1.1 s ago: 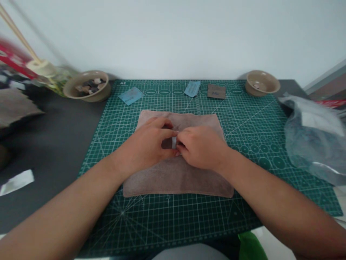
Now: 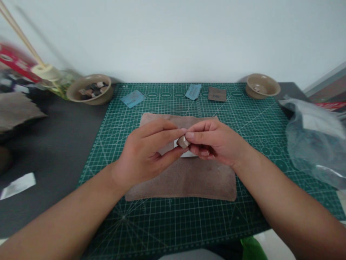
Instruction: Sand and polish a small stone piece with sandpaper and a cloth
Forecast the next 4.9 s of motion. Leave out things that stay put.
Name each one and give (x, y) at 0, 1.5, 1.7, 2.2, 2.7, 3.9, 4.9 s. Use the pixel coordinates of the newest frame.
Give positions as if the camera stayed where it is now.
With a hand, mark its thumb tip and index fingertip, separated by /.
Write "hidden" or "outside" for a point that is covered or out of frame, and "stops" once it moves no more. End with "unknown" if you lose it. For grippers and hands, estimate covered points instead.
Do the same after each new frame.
small beige stone piece: (183, 142) (184, 150) (184, 150) (184, 151) (185, 152) (185, 154) (186, 156)
left hand: (186, 148)/(190, 136) (184, 157)/(199, 140) (183, 156)/(200, 139) (184, 156)/(198, 141) (183, 157)/(198, 141) (184, 159)/(202, 142) (184, 165)/(203, 144)
right hand: (181, 137)/(189, 148) (186, 156)/(187, 154) (186, 155)/(186, 155) (183, 153)/(184, 155) (185, 153)/(184, 155) (187, 155)/(186, 154) (187, 164)/(186, 156)

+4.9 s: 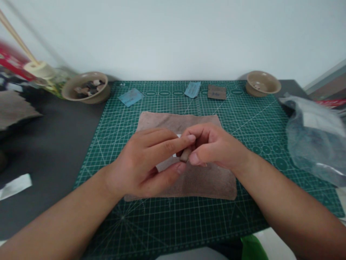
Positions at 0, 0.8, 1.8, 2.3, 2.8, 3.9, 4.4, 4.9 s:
small beige stone piece: (185, 155) (186, 161) (184, 155) (183, 152) (171, 140) (172, 130) (172, 131) (179, 138)
blue sandpaper with white face: (178, 136) (178, 136) (178, 136) (178, 136) (186, 145) (185, 145) (182, 133) (183, 131)
pinkish-brown cloth: (180, 157) (180, 157) (180, 157) (180, 157) (180, 157) (180, 157) (185, 148) (184, 148)
left hand: (184, 164)/(203, 143) (186, 166)/(198, 153) (180, 160)/(198, 149) (180, 157)/(196, 142) (177, 150)/(173, 134) (179, 141)/(181, 127) (179, 141)/(183, 130) (183, 149)/(188, 141)
right hand: (187, 163)/(186, 156) (185, 172)/(184, 160) (182, 172)/(180, 152) (184, 167)/(182, 157) (190, 143)/(181, 131) (183, 152)/(181, 143) (186, 138)/(186, 143) (185, 137)/(188, 141)

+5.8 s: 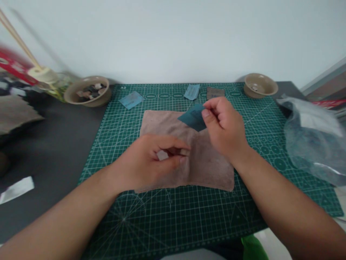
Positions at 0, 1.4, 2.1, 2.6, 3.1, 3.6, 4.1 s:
small beige stone piece: (184, 152) hidden (182, 157) (182, 159) (182, 161) (181, 159) (179, 160)
blue sandpaper with white face: (195, 118) (187, 154) (199, 161) (194, 160) (197, 164) stops
left hand: (182, 156)/(191, 154) (173, 155)/(171, 164) (183, 157)/(188, 158) (180, 157)/(180, 165) (183, 163)/(186, 165) (183, 160)/(186, 157) (183, 161)/(187, 157)
right hand: (204, 113)/(201, 110) (175, 156)/(187, 149) (182, 164)/(194, 150) (179, 164)/(193, 152) (180, 166)/(192, 154) stops

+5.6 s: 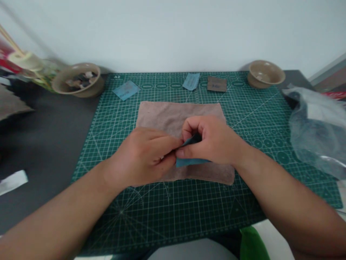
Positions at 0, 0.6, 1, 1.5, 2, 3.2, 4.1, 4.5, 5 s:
small beige stone piece: hidden (177, 150) (178, 154) (179, 161) (180, 163) (180, 167) (181, 170) (181, 171) (181, 167)
blue sandpaper with white face: (190, 154) (192, 155) (192, 156) (198, 165) (199, 168) (197, 170) stops
left hand: (179, 151)/(180, 155) (177, 150)/(178, 156) (178, 150)/(177, 159) (184, 165)/(188, 162) (186, 169)/(187, 162) (184, 171)/(186, 166) (184, 177)/(189, 171) (183, 175)/(188, 171) (185, 172)/(188, 173)
right hand: (173, 159)/(189, 147) (176, 160)/(189, 146) (175, 163)/(188, 147) (182, 174)/(193, 154) (186, 179)/(193, 155) (185, 182)/(193, 159) (188, 189)/(195, 163) (189, 191)/(196, 164) (183, 181)/(194, 159)

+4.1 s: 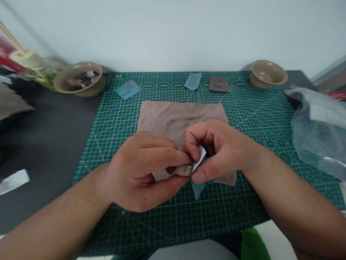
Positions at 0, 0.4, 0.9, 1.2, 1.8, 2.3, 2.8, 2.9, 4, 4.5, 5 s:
small beige stone piece: (184, 170) (184, 171) (183, 168) (184, 167) (182, 170) (180, 162) hidden hidden hidden (181, 161) hidden
blue sandpaper with white face: (200, 173) (200, 174) (201, 171) (203, 171) (201, 171) (195, 163) (194, 161) (194, 161) (194, 159) (198, 162) (197, 158)
left hand: (187, 177)/(193, 171) (186, 175)/(191, 171) (187, 172)/(191, 174) (186, 169)/(192, 168) (184, 171)/(186, 175) (184, 165)/(171, 169) (182, 164)/(176, 165) (181, 162)/(176, 164) unknown
right hand: (191, 190)/(198, 163) (193, 192)/(199, 164) (187, 182)/(197, 159) (188, 179)/(197, 158) (185, 178)/(196, 157) (182, 166)/(193, 152) (176, 169)/(189, 154) (175, 168)/(188, 154) (179, 164)/(192, 152) (180, 169)/(194, 152) (179, 163)/(192, 151)

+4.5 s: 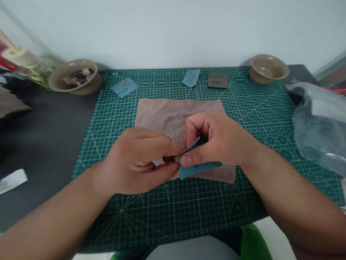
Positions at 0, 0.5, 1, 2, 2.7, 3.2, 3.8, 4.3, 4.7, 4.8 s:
small beige stone piece: (178, 159) hidden hidden (178, 149) (178, 150) (178, 150) hidden hidden hidden (178, 153)
blue sandpaper with white face: (195, 160) (194, 156) (189, 151) (196, 153) (192, 149) (197, 154) (190, 151) (193, 149) (194, 150) (196, 155)
left hand: (181, 159)/(180, 161) (179, 155)/(180, 157) (178, 152)/(178, 156) (181, 151)/(177, 156) (176, 149)/(174, 157) (179, 151)/(178, 156) (177, 148)/(173, 159) (175, 149)/(174, 158) (177, 150)/(172, 160) (178, 154)/(175, 161)
right hand: (176, 167)/(191, 150) (175, 161)/(189, 149) (177, 156)/(192, 145) (174, 158)/(191, 145) (177, 154)/(190, 145) (175, 160)/(190, 144) (176, 157)/(191, 144) (176, 158)/(187, 142) (178, 160)/(184, 142) (180, 164)/(184, 142)

